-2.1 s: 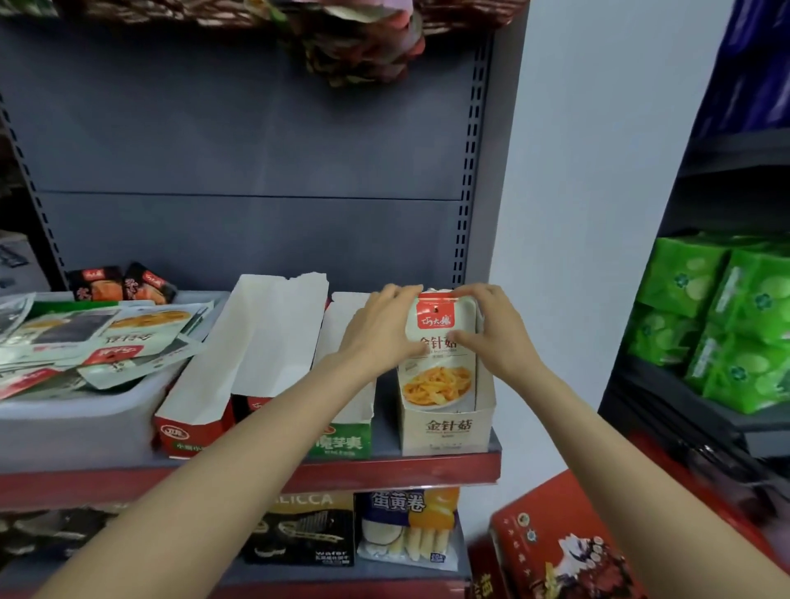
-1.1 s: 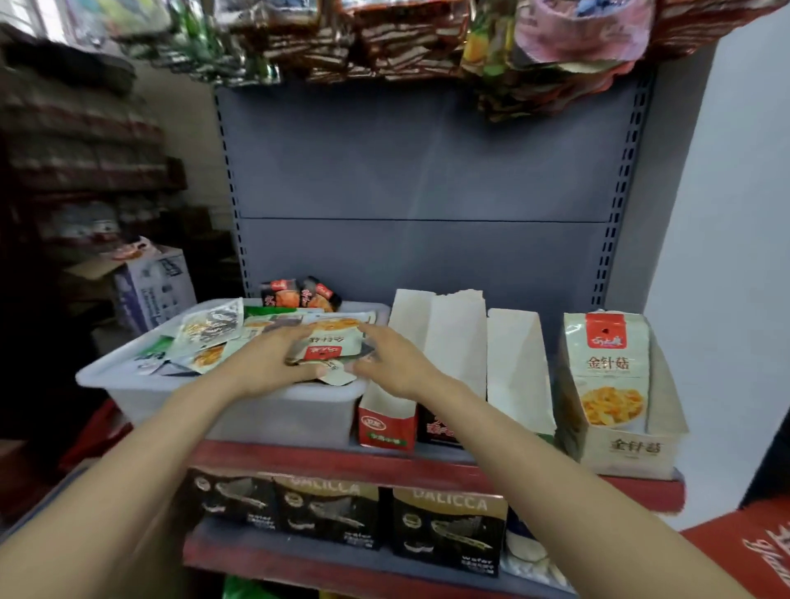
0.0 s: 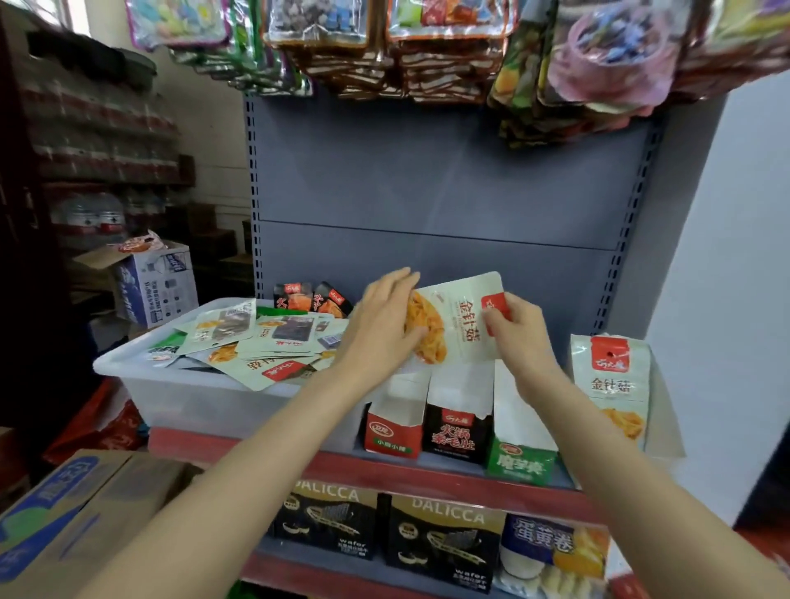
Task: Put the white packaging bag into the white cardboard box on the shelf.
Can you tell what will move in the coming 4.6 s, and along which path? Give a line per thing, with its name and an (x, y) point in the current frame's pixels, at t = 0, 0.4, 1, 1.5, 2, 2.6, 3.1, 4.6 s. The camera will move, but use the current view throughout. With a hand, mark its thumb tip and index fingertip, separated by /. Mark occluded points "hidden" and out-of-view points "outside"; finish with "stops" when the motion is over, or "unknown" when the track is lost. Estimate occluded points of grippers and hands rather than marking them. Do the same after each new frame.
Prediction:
white enoki mushroom snack pouch: (454, 321) (591, 330) (617, 371) (612, 399) (615, 395) (615, 395) (615, 395) hidden
white enoki mushroom snack pouch: hidden (338, 356) (338, 356) (338, 356) (338, 356) (364, 355) (428, 317) (623, 400)
left hand: (425, 324)/(417, 271) (559, 337)/(542, 333) (591, 393)/(580, 349) (601, 392)/(587, 347) (440, 345)/(443, 327) (365, 391)/(360, 370) (390, 312)/(398, 308) (591, 369)/(581, 321)
right hand: (486, 310)/(474, 315) (623, 326)/(628, 326) (657, 353)/(648, 348) (632, 381)/(651, 356) (504, 363)/(499, 330) (391, 344)/(384, 351) (450, 325)/(441, 309) (614, 383)/(619, 338)

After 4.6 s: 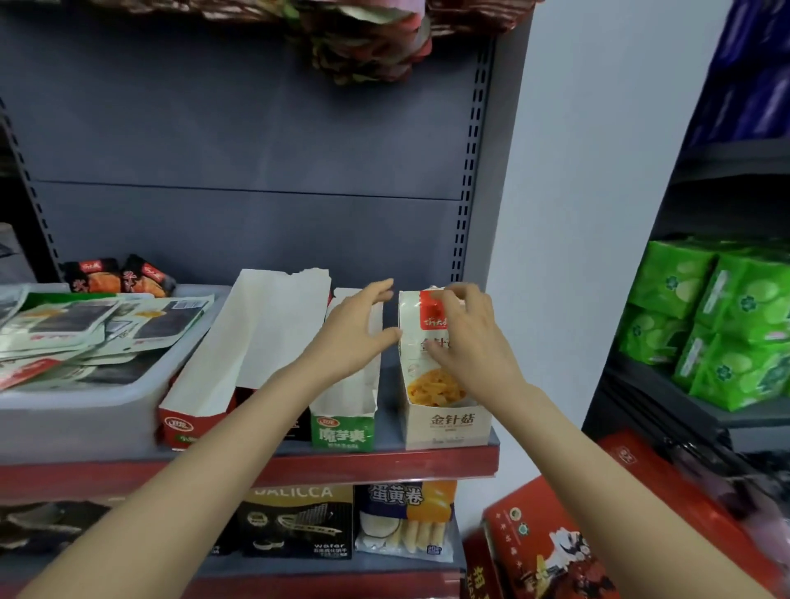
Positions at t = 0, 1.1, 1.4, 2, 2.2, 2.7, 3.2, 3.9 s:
white enoki mushroom snack pouch: (432, 352) (407, 357) (407, 357) (407, 357) (407, 357) (407, 357) hidden hidden
white enoki mushroom snack pouch: hidden (66, 324) (40, 306) (265, 286) (392, 297) (450, 317) (433, 351) (415, 351)
left hand: (402, 325)/(394, 275) (65, 358)/(56, 315) (69, 356)/(60, 315) (260, 293)/(255, 290) (360, 306)/(359, 291) (406, 346)/(398, 286) (407, 337)/(398, 274) (40, 353)/(32, 311)
right hand: (428, 336)/(431, 288) (149, 305)/(149, 320) (124, 282)/(117, 279) (301, 270)/(314, 257) (408, 282)/(435, 250) (456, 305)/(482, 252) (435, 339)/(437, 295) (96, 353)/(96, 306)

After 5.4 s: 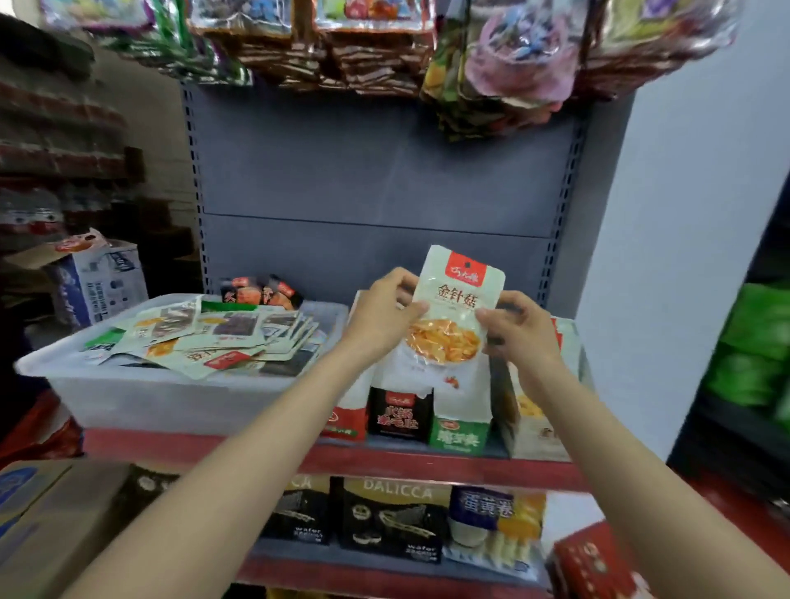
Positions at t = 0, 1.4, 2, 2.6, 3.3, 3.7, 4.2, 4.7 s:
white enoki mushroom snack pouch: (449, 319) (551, 388) (551, 388) (551, 388) (551, 388) (551, 388) hidden hidden
white enoki mushroom snack pouch: (231, 329) (231, 329) (240, 331) (270, 311) (474, 308) (583, 335) (578, 377) (577, 392)
left hand: (426, 300)/(423, 291) (397, 330)/(400, 319) (233, 350)/(226, 322) (231, 336)/(229, 322) (445, 314)/(441, 302) (542, 345)/(529, 336) (532, 356)/(526, 328) (313, 327)/(317, 312)
right hand: (478, 309)/(482, 303) (457, 341)/(450, 320) (248, 350)/(255, 309) (302, 302)/(295, 320) (500, 298)/(503, 292) (596, 307)/(595, 302) (570, 364)/(565, 331) (387, 343)/(386, 317)

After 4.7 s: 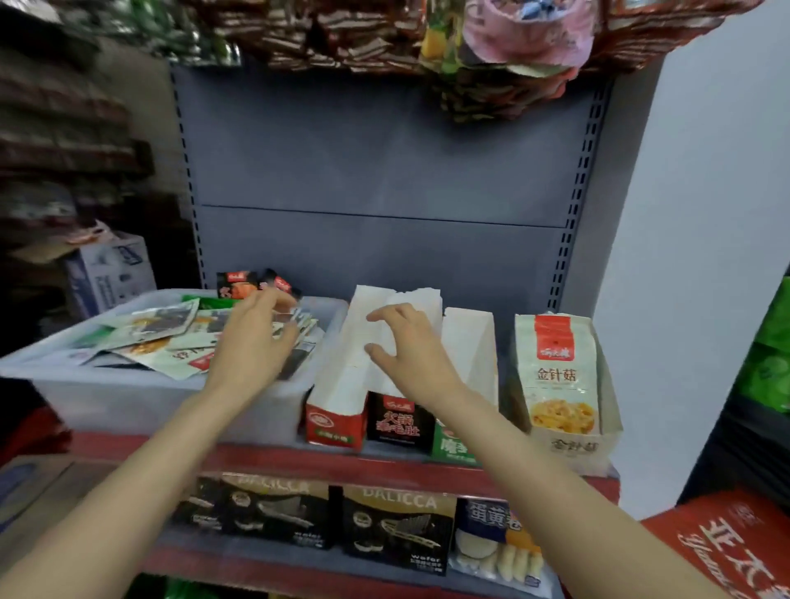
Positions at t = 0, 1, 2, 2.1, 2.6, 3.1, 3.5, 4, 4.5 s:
white enoki mushroom snack pouch: (151, 324) (203, 316) (541, 325) (563, 326) (554, 358) (547, 382) stops
white enoki mushroom snack pouch: hidden hidden (220, 325) (220, 325) (220, 325) (220, 325) (220, 325) (200, 323) (201, 296)
left hand: (287, 323)/(292, 307) (165, 302)/(173, 309) (520, 320)/(510, 259) (543, 322)/(533, 252) (529, 347)/(527, 293) (477, 333)/(480, 310) (224, 325)/(229, 303) (204, 332)/(195, 346) (194, 288)/(196, 296)
right hand: (367, 340)/(367, 312) (199, 328)/(197, 306) (559, 315)/(587, 267) (582, 316)/(615, 263) (571, 350)/(586, 292) (518, 352)/(511, 327) (315, 337)/(313, 308) (225, 356)/(236, 311) (246, 294)/(250, 317)

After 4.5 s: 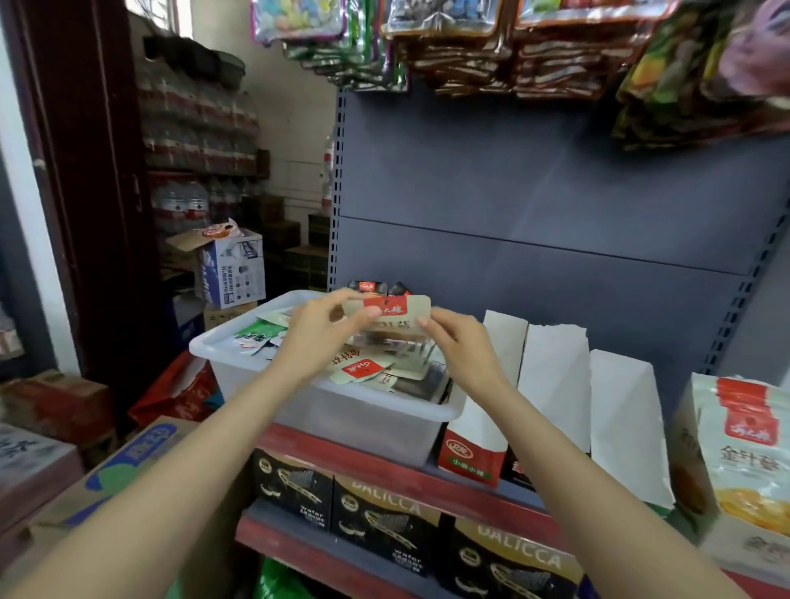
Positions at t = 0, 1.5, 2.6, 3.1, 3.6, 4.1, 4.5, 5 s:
white enoki mushroom snack pouch: (389, 316) (784, 480) (761, 484) (761, 484) (761, 484) (761, 484) (761, 484) hidden
white enoki mushroom snack pouch: hidden (433, 351) (369, 337) (379, 314) (490, 340) (718, 391) (778, 416) (740, 465)
left hand: (379, 306)/(374, 312) (738, 447)/(721, 397) (358, 353)/(358, 334) (356, 305)/(354, 315) (479, 339)/(462, 271) (710, 393)/(675, 306) (776, 409)/(750, 332) (733, 448)/(717, 391)
right hand: (418, 316)/(416, 339) (788, 442)/(777, 408) (374, 365)/(389, 329) (417, 318)/(410, 320) (535, 320)/(526, 326) (756, 380)/(786, 321) outside (776, 452)/(789, 403)

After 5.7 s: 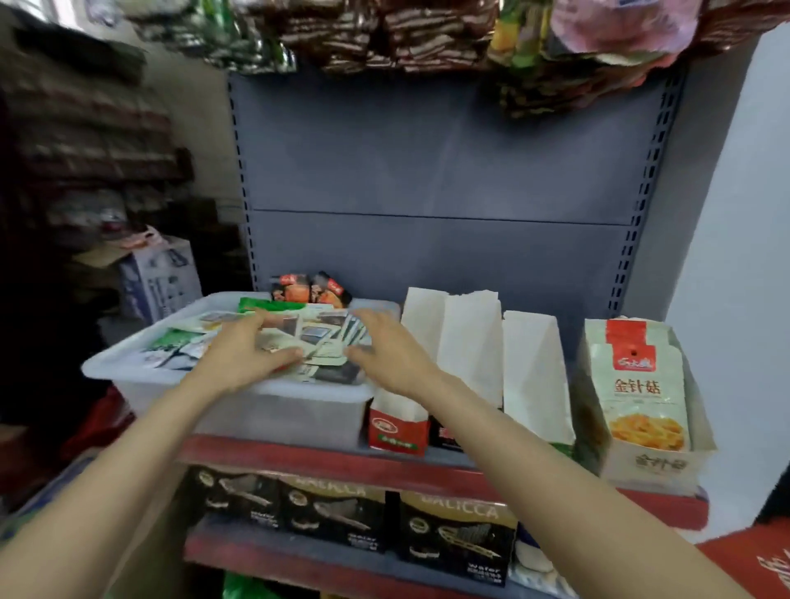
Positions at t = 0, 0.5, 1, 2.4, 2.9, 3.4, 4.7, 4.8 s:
white enoki mushroom snack pouch: (278, 341) (268, 344) (301, 322) (655, 371) (636, 382) stops
white enoki mushroom snack pouch: hidden hidden (236, 346) (236, 346) (236, 346) (283, 341) (439, 336) (477, 342)
left hand: (300, 352)/(285, 325) (277, 351)/(266, 354) (328, 339)/(340, 329) (623, 360)/(611, 290) (554, 344)/(557, 315) (302, 360)/(279, 334) (427, 341)/(414, 287) (469, 344)/(451, 311)
right hand: (348, 346)/(349, 311) (312, 351)/(305, 357) (330, 310)/(312, 314) (653, 339)/(657, 310) (607, 359)/(601, 314) (345, 352)/(341, 319) (474, 319)/(469, 323) (520, 313)/(517, 319)

